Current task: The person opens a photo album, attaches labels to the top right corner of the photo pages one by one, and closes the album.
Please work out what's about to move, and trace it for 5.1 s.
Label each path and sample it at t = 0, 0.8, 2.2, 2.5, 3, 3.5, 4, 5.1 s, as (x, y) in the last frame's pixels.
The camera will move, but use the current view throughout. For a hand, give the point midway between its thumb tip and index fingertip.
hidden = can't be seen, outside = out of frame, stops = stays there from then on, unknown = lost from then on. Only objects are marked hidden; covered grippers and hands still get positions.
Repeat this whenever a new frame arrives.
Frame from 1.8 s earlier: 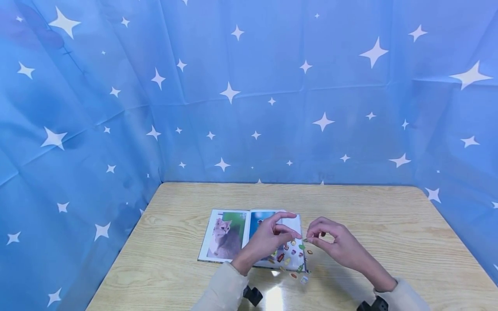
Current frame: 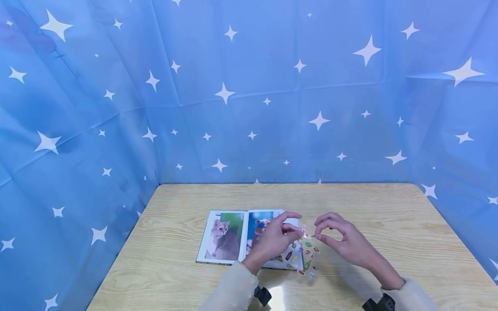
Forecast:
clear sticker sheet: (302, 257) (322, 259) (338, 262) (332, 250) stops
small sticker label: (313, 236) (316, 235) (317, 235) (316, 234) (313, 231) (310, 226) (305, 222) (284, 216)
left hand: (309, 225) (324, 228) (325, 232) (323, 229) (312, 220) (293, 217) (278, 223) unknown
right hand: (323, 237) (326, 236) (328, 235) (329, 234) (324, 231) (320, 225) (314, 222) (292, 216)

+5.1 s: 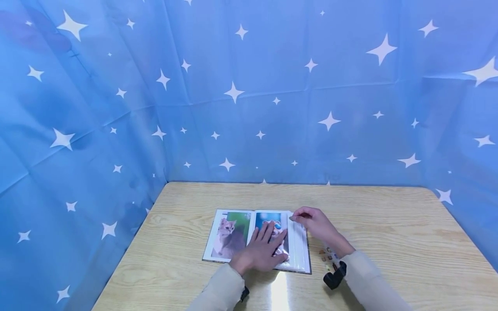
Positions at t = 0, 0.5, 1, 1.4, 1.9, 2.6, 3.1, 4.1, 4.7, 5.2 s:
right hand: (300, 218) (293, 216) (292, 216) (290, 217) (290, 217) (292, 212) (293, 212) (295, 221) (296, 225) (297, 225)

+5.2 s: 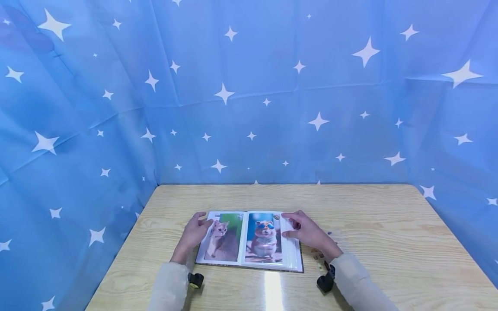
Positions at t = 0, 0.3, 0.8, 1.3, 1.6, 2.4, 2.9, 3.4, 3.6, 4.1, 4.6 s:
photo album: (250, 241) (250, 241) (250, 241) (249, 240) (250, 239) (255, 237) (264, 238) (269, 239) stops
left hand: (214, 217) (214, 216) (214, 216) (212, 211) (212, 205) (227, 197) (242, 196) (255, 197) (260, 198) (274, 203) (283, 209)

